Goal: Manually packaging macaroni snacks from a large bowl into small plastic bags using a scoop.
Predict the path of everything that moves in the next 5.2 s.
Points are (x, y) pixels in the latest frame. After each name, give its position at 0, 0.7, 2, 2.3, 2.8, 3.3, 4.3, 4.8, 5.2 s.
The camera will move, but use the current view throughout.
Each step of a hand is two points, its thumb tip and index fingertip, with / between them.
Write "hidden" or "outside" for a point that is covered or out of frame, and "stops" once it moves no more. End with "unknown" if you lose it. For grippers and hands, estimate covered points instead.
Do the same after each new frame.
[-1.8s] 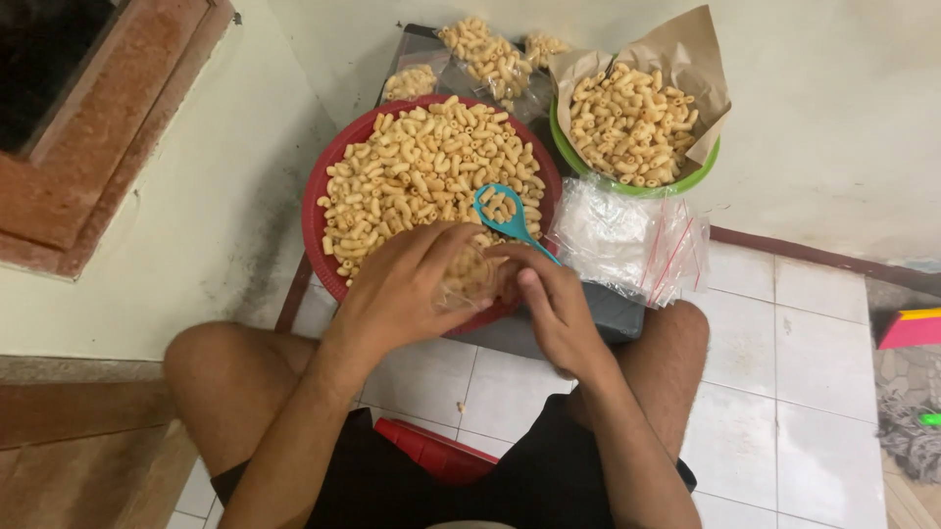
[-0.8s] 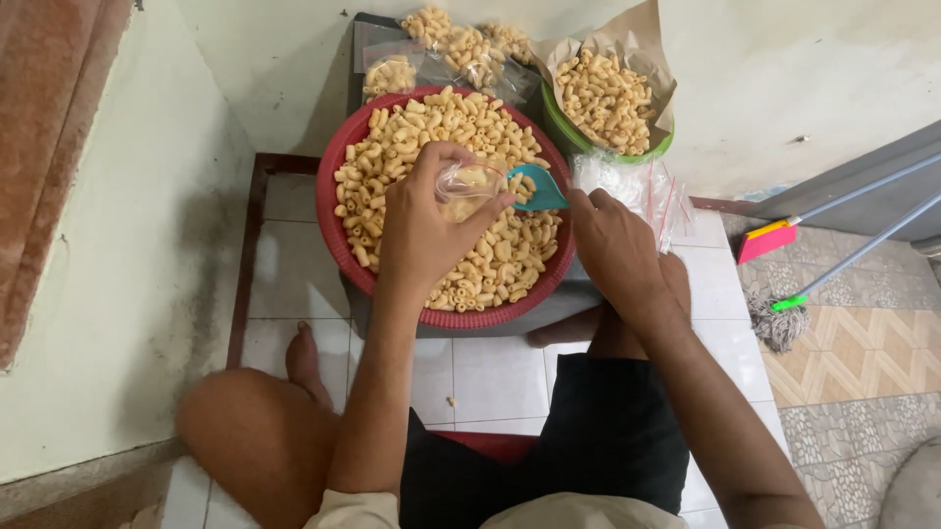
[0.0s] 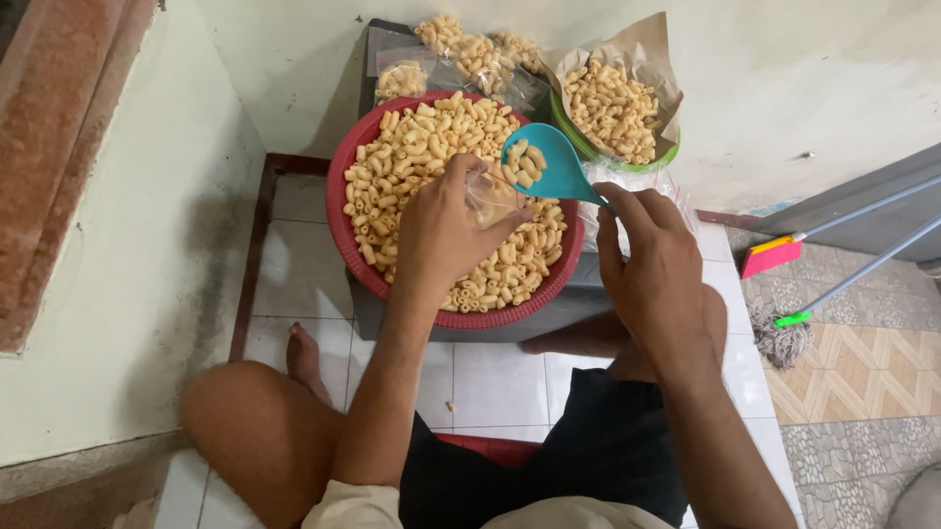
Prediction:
teal plastic scoop: (551, 166) (559, 162) (576, 165) (565, 155) (566, 152) (588, 252) (585, 169) (590, 170) (553, 205)
left hand: (524, 218)/(481, 173) (523, 222)/(488, 175) (519, 222)/(485, 168) (532, 223)/(490, 171) (525, 223)/(491, 172) (509, 201)/(497, 162) (532, 218)/(497, 169) (529, 218)/(502, 171) (522, 233)/(515, 166)
right hand: (611, 210)/(598, 184) (613, 211)/(605, 184) (628, 204)/(619, 181) (620, 208)/(612, 177) (625, 208)/(617, 178) (627, 257)/(625, 258) (640, 218)/(639, 189) (644, 222)/(642, 195) (612, 246)/(609, 223)

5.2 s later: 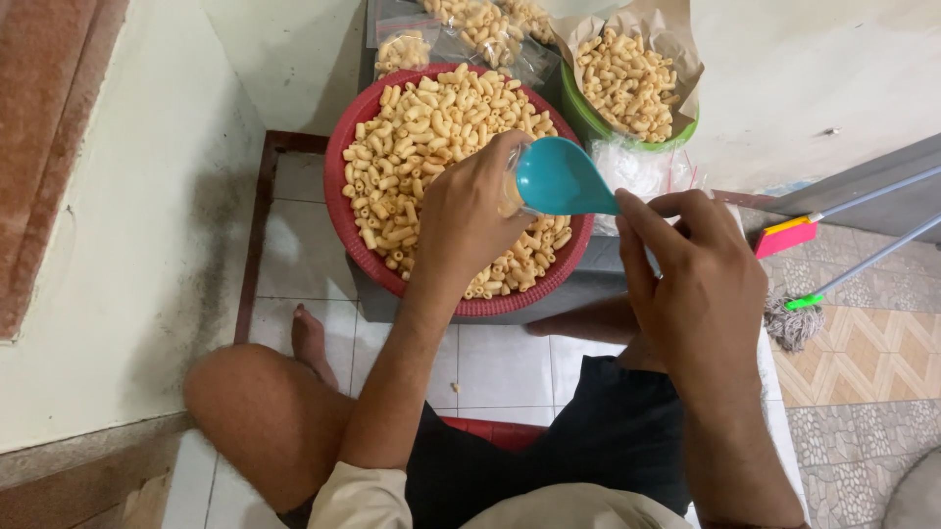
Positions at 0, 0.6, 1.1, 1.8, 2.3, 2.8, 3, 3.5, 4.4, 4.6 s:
teal plastic scoop: (566, 179) (558, 187) (577, 167) (569, 208) (564, 202) (559, 216) (565, 209) (566, 212) (590, 143) (589, 140)
small clear zip bag with macaroni: (512, 188) (520, 203) (526, 189) (511, 172) (507, 170) (510, 170) (510, 169) (511, 175) stops
left hand: (529, 210)/(522, 138) (550, 218)/(534, 130) (551, 206)/(528, 148) (545, 197)/(508, 124) (541, 194)/(496, 108) (540, 193)/(499, 109) (540, 194)/(500, 108) (541, 197)/(500, 113) (544, 210)/(505, 116) (550, 205)/(506, 118)
right hand: (630, 222)/(626, 197) (624, 225)/(614, 203) (635, 205)/(621, 190) (600, 227)/(595, 220) (613, 223)/(609, 213) (596, 231)/(595, 219) (607, 227)/(604, 218) (611, 230)/(610, 222) (648, 201)/(650, 170) (647, 203)/(647, 169)

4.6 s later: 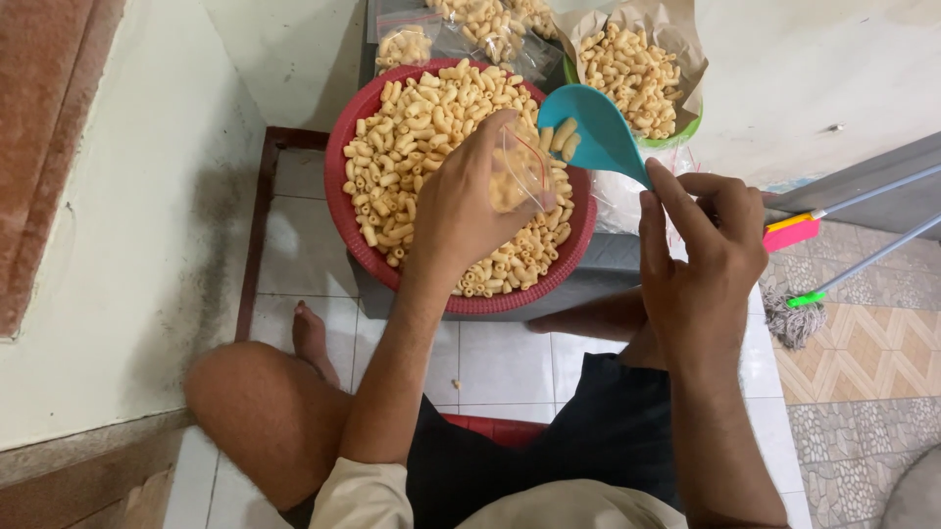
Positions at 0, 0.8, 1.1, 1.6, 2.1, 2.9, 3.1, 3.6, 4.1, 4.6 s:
teal plastic scoop: (593, 135) (549, 216) (581, 178) (594, 126) (565, 215) (603, 120) (605, 119) (588, 129) (547, 218) (592, 151)
right hand: (650, 199)/(651, 164) (582, 222)/(579, 217) (626, 207)/(626, 191) (651, 187)/(654, 154) (604, 226)/(603, 221) (660, 174)/(663, 147) (664, 175)/(669, 148) (654, 183)/(655, 154) (582, 229)/(582, 222) (650, 188)/(651, 170)

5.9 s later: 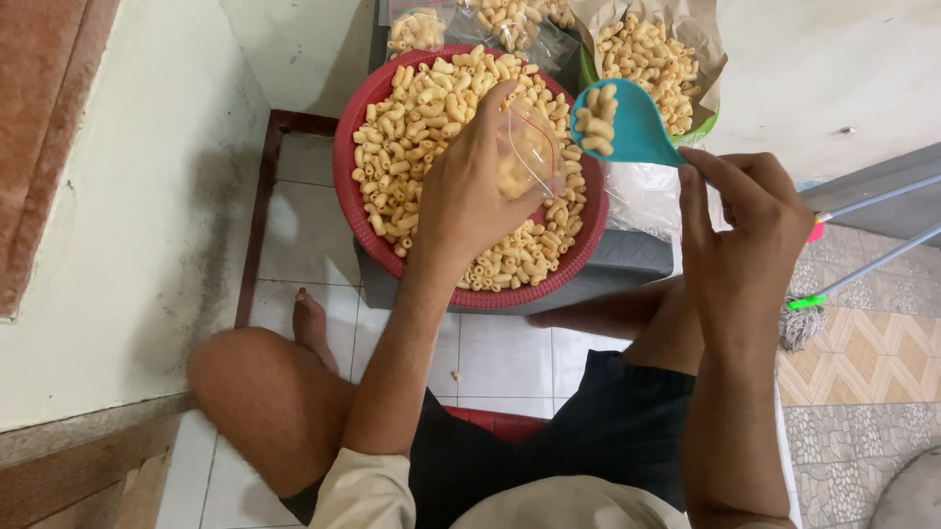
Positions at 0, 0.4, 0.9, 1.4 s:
teal plastic scoop: (626, 126) (616, 112) (594, 181) (563, 205)
right hand: (682, 173)/(687, 150) (676, 168)/(680, 140) (640, 203)/(638, 192) (597, 217)/(597, 206)

